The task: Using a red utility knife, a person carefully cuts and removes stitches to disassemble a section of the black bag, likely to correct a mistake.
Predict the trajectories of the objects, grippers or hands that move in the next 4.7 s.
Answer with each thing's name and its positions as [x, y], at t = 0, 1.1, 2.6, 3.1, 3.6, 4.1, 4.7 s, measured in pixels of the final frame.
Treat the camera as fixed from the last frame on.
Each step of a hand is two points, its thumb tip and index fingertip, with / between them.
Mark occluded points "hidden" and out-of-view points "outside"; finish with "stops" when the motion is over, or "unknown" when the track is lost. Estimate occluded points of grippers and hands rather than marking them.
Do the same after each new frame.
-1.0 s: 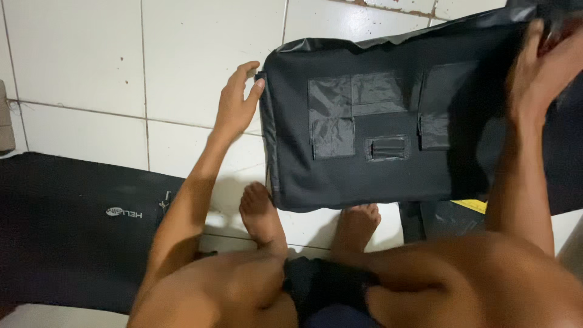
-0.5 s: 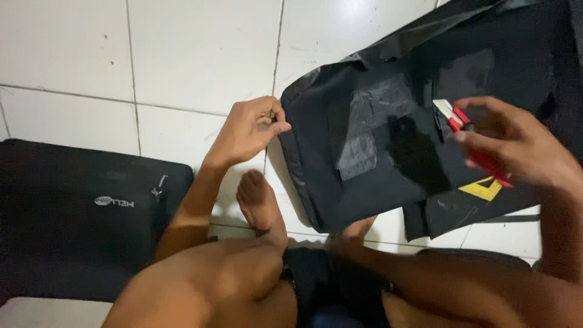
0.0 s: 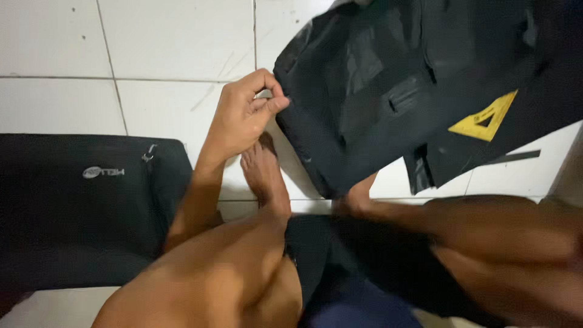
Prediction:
black fabric bag with inner pockets: [408, 71] [389, 94] [392, 95] stops
red utility knife: hidden [314, 175] [329, 185] [318, 182] [317, 180] [323, 183] [366, 146]
left hand: [289, 106]/[282, 109] [292, 156]/[288, 160] [289, 155]/[288, 160] [289, 156]/[287, 160] [289, 152]/[287, 157] [291, 149]/[287, 153] [302, 164]/[281, 139]
right hand: [508, 256]/[509, 210] [305, 189]/[308, 153] [319, 197]/[322, 155] [308, 193]/[314, 150] [308, 189]/[312, 149] [312, 191]/[314, 154] [312, 156]/[360, 103]

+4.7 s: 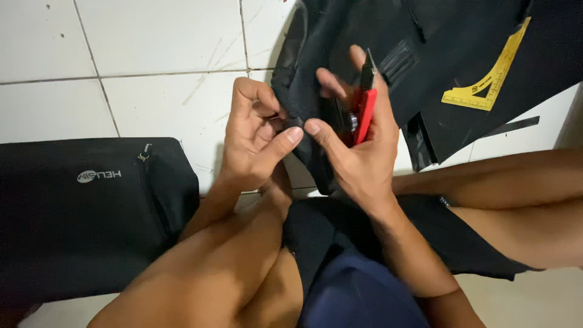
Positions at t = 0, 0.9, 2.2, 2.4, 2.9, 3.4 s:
red utility knife: [363, 108] [335, 160] [327, 160] [326, 160] [330, 159] [330, 160]
left hand: [297, 135]/[272, 110] [294, 138]/[269, 128] stops
right hand: [308, 124]/[354, 62] [328, 183]/[330, 139] [318, 185]/[318, 142] [317, 184]/[318, 142] [324, 180]/[320, 140] [325, 179]/[318, 137]

